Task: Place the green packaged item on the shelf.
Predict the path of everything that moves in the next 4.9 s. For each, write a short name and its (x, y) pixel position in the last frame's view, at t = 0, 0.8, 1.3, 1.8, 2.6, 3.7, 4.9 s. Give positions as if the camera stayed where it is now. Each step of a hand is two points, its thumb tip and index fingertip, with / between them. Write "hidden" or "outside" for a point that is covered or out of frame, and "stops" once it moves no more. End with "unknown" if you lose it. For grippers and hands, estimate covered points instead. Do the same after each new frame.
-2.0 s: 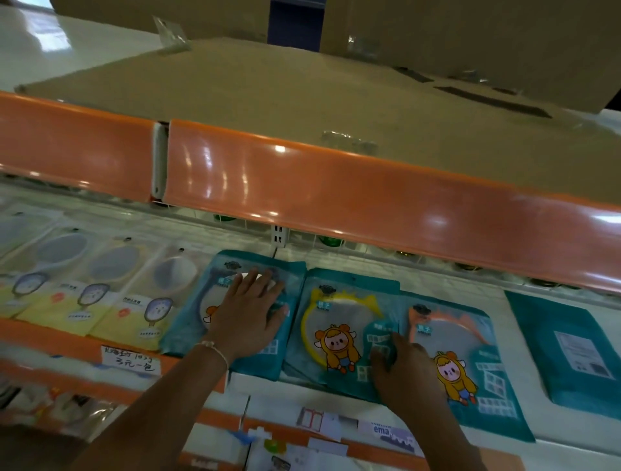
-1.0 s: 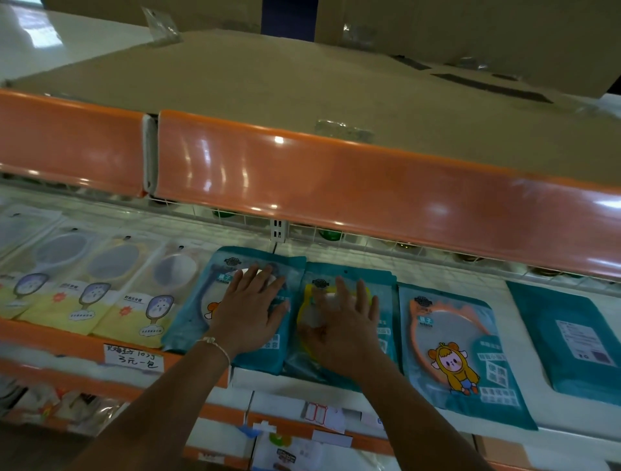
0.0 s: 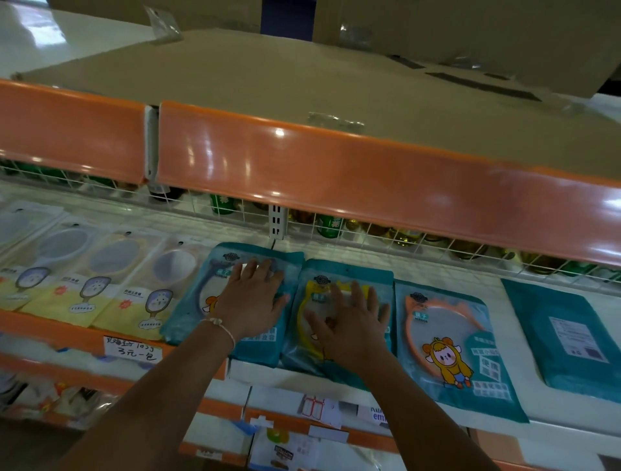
teal-green cartoon packet with a pale-rimmed round mirror: (567, 338) outside outside outside outside (521, 359) (545, 364)
left hand: (289, 292)/(282, 267) (562, 357)/(556, 323) (612, 379)/(592, 348) outside (603, 313)/(592, 310) (477, 351)/(476, 358) (519, 381)/(487, 342)
right hand: (310, 310)/(333, 279) outside outside outside outside (558, 386)/(546, 368) (603, 385)/(606, 373)

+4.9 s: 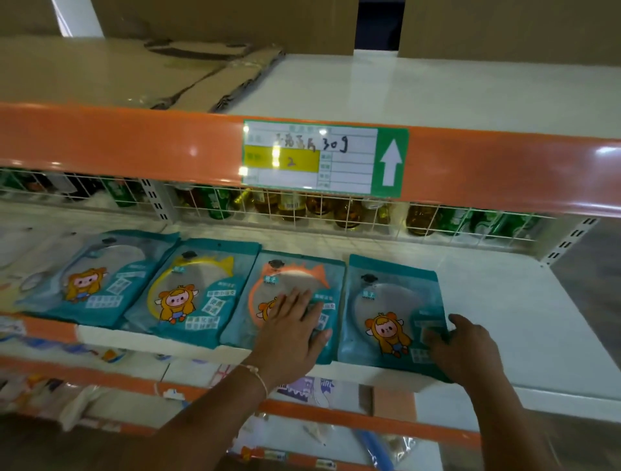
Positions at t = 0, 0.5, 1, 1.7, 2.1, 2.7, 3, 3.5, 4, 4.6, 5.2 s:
left hand: (328, 326)/(322, 297) (328, 326)/(322, 296) (329, 320)/(323, 291) (329, 320)/(321, 293) (273, 298)/(267, 270) (223, 293)/(231, 266) (227, 292)/(231, 264) (229, 292)/(231, 263) (242, 286)/(245, 252) (312, 313)/(310, 279) (302, 303)/(303, 272)
right hand: (430, 330)/(445, 320) (356, 317)/(379, 290) (353, 317)/(377, 290) (349, 317)/(374, 288) (325, 306)/(349, 277) (262, 301)/(294, 274) (263, 301)/(294, 273) (262, 300)/(293, 272) (305, 284)/(333, 261) (349, 304)/(370, 282) (347, 292)/(370, 273)

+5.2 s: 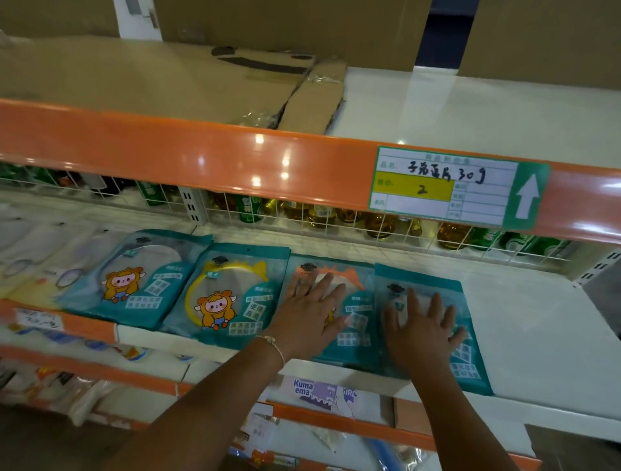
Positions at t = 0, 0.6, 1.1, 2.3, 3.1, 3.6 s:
left hand: (347, 313)/(344, 282) (188, 273)/(190, 254) (86, 258)/(103, 245) (66, 266)/(83, 250) (77, 264)/(82, 247) (86, 275)/(108, 252)
right hand: (389, 305)/(410, 286) (238, 281)/(263, 257) (139, 270)/(176, 250) (89, 273)/(136, 249) (93, 273)/(137, 250) (84, 277)/(134, 253)

